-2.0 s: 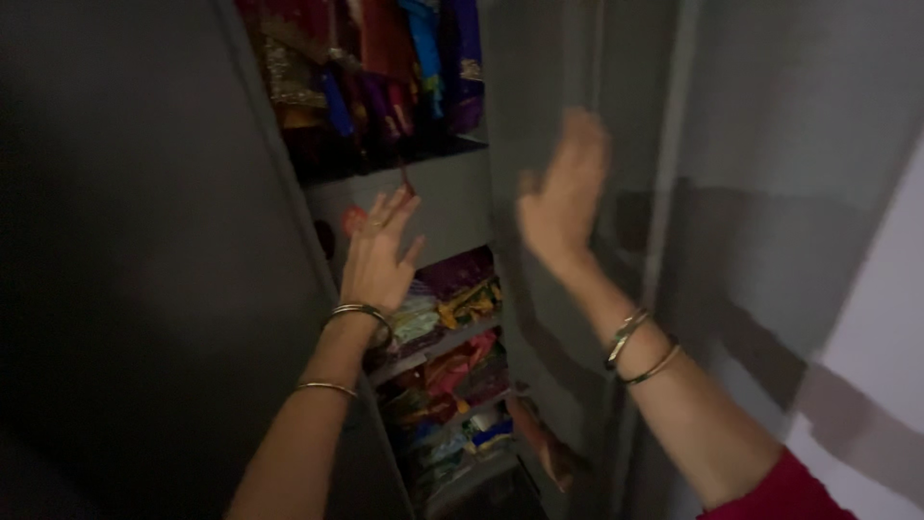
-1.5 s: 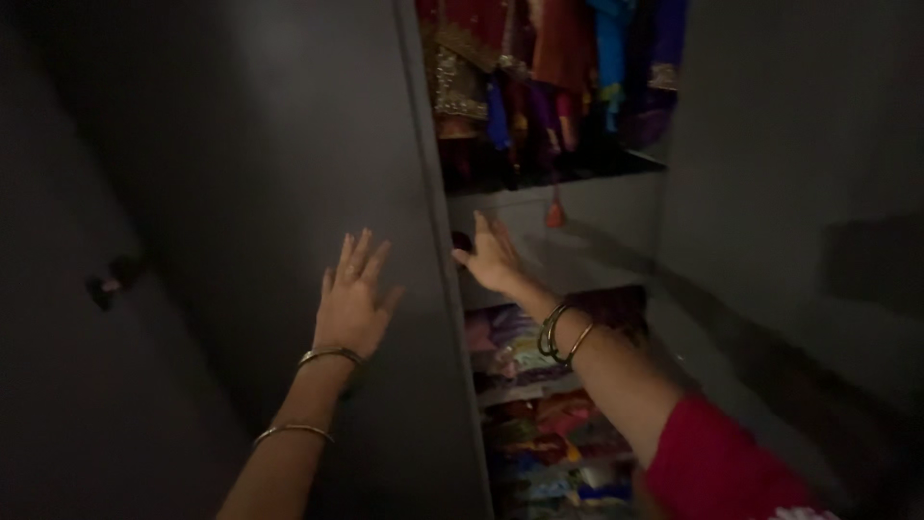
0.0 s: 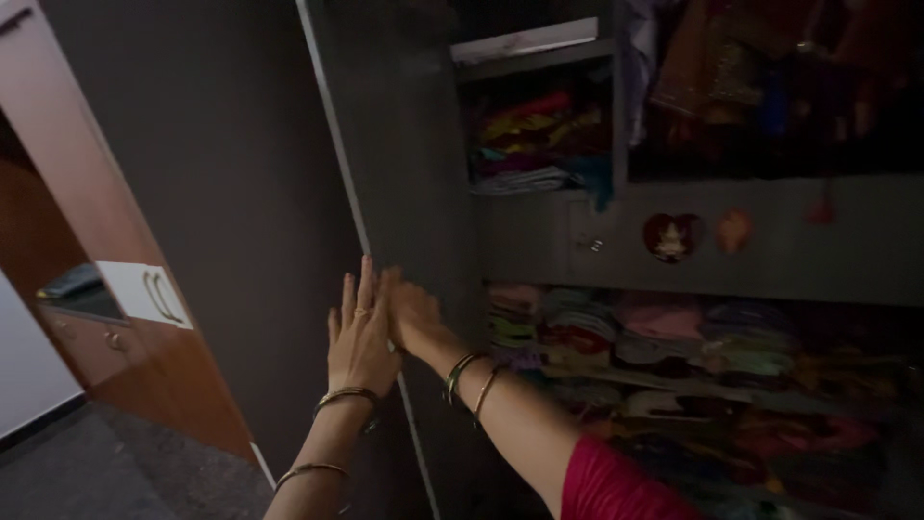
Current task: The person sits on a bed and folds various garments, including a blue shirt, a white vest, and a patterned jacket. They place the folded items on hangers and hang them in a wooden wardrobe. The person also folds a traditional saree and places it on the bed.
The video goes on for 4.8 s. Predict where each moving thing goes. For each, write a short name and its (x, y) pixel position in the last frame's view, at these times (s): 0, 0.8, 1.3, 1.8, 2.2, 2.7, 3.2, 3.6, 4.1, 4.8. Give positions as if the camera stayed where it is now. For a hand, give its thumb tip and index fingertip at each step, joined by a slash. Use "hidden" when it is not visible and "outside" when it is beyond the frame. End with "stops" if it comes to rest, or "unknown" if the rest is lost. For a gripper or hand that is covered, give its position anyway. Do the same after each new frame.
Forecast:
grey steel cupboard door: (404, 238) (366, 233) (365, 179) (312, 162) (312, 162) (312, 162) (312, 162) hidden hidden hidden
left hand: (385, 346)/(386, 263) (317, 343)/(308, 298) (335, 337)/(321, 306) (428, 306)/(421, 254) (510, 306)/(509, 255) (426, 422)/(432, 380) outside unknown
right hand: (373, 286)/(394, 291) (431, 354)/(423, 312) (563, 342)/(558, 296) (562, 293)/(564, 248) (572, 294)/(578, 253) (432, 405)/(427, 374) outside unknown

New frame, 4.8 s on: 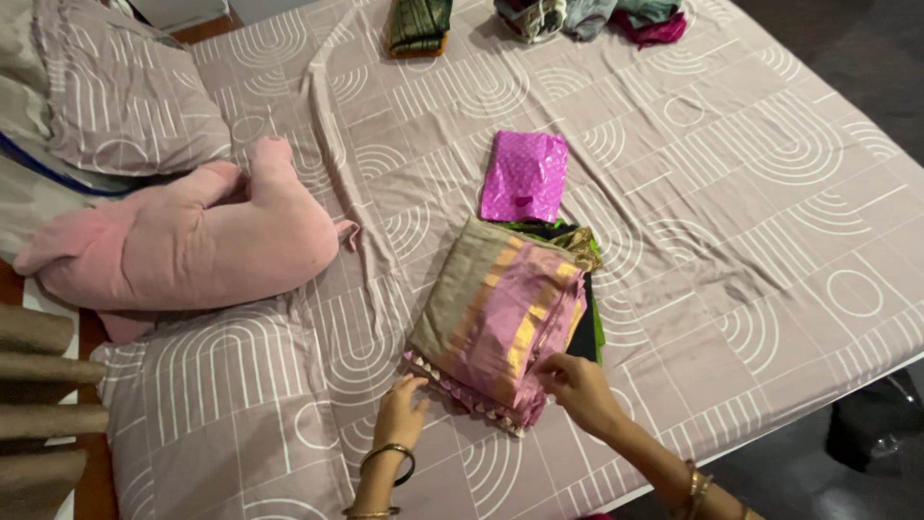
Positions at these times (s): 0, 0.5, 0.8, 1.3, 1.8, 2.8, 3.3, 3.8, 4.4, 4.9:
beige and pink saree: (498, 321) (498, 321) (498, 321) (498, 321) (498, 318) (524, 296) (419, 349) (410, 358) (388, 343) (361, 383)
left hand: (426, 403)/(424, 381) (483, 344)/(466, 309) (525, 341)/(510, 295) (525, 346)/(529, 324) (450, 286)/(426, 283) (499, 275)/(514, 257) (363, 376)/(373, 366) (460, 338)/(455, 323) (333, 359)/(320, 312) (238, 430)/(227, 403)
right hand: (542, 374)/(538, 368) (450, 313)/(445, 281) (548, 262)/(563, 231) (510, 296)/(516, 263) (525, 283)/(541, 249) (553, 243)/(526, 253) (510, 306)/(505, 319) (483, 376)/(512, 362) (458, 324)/(460, 300) (476, 320)/(480, 293)

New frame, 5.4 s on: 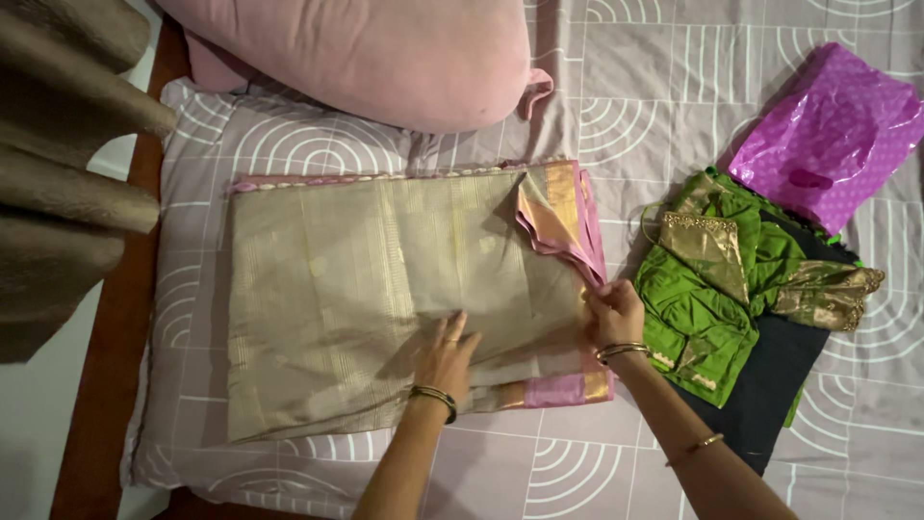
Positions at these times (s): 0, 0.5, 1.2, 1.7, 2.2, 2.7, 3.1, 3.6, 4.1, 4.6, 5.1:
beige and pink saree: (411, 300) (420, 310) (409, 309) (400, 303) (418, 286) (417, 280) (416, 285) (403, 294) (415, 288) (435, 299) (487, 295)
mauve embroidered blouse: hidden hidden hidden (517, 342) (501, 271) (496, 258) (699, 195) (706, 223) stops
left hand: (457, 369)/(477, 335) (496, 336)/(496, 294) (558, 359)/(546, 290) (458, 304)/(470, 303) (369, 286)/(390, 273) (330, 293)/(347, 276) (522, 321)/(529, 303) (556, 401)/(559, 336) (302, 343)/(221, 343) (305, 351)/(299, 333) (493, 366)/(487, 348)
right hand: (592, 299)/(599, 294) (573, 288)/(592, 280) (568, 242)/(584, 231) (605, 310)/(608, 307) (544, 339)/(553, 317) (491, 279)/(490, 266) (710, 244)/(715, 224) (568, 350)/(569, 362) (564, 346)/(584, 339) (526, 351)/(528, 319) (526, 256)/(515, 259)

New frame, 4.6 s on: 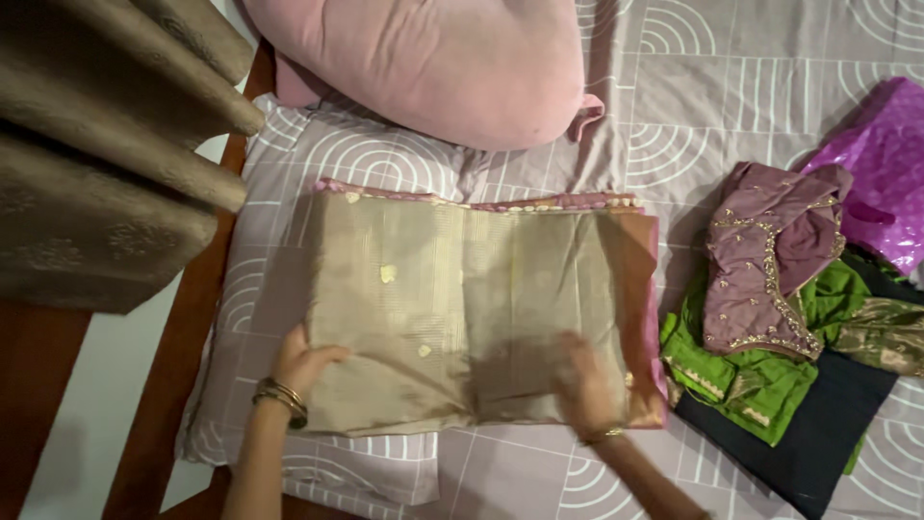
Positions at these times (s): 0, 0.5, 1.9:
beige and pink saree: (476, 311) (527, 311) (529, 296)
mauve embroidered blouse: (770, 257) (770, 257) (831, 276)
left hand: (346, 352)/(339, 333) (540, 382)/(532, 363) (563, 324)/(586, 270)
right hand: (564, 370)/(568, 338) (563, 274)/(550, 277) (803, 281)/(812, 259)

